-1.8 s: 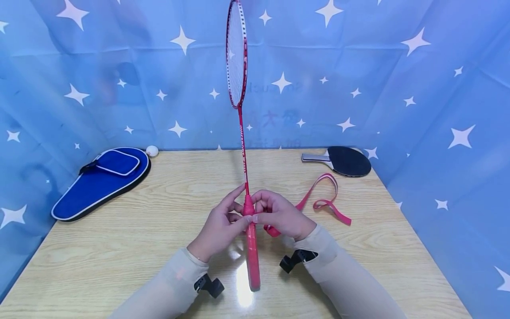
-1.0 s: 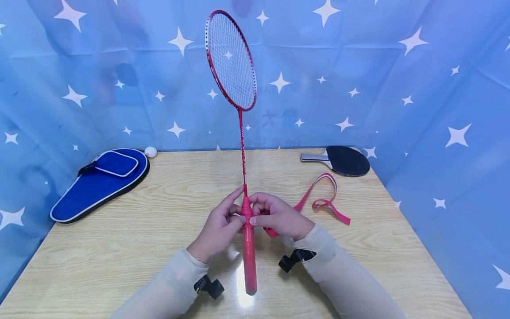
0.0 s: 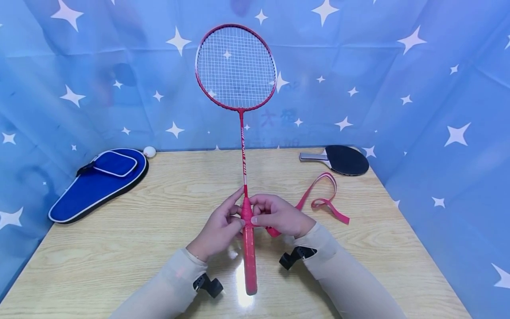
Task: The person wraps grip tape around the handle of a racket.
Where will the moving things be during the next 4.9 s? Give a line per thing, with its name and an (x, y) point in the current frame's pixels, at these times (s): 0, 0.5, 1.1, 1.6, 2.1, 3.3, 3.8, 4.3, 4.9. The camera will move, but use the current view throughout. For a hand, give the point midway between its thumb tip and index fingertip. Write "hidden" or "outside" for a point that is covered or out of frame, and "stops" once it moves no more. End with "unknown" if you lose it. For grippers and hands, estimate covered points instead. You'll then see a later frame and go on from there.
red badminton racket: (243, 153) (250, 151) (240, 148) (245, 146) (252, 145) (247, 144) (246, 144) (244, 146) (243, 148)

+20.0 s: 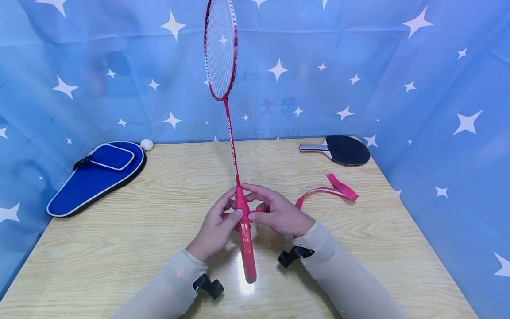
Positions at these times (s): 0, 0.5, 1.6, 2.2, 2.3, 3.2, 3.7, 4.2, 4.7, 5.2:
red badminton racket: (232, 141) (228, 142) (230, 143) (232, 144) (232, 144) (230, 140) (228, 139) (230, 141) (235, 143) (244, 145)
pink grip tape: (300, 204) (301, 204) (304, 208) (306, 207) (306, 207) (308, 206) (291, 238) (286, 243) stops
right hand: (249, 201) (247, 202) (249, 203) (250, 203) (250, 204) (252, 204) (253, 212) stops

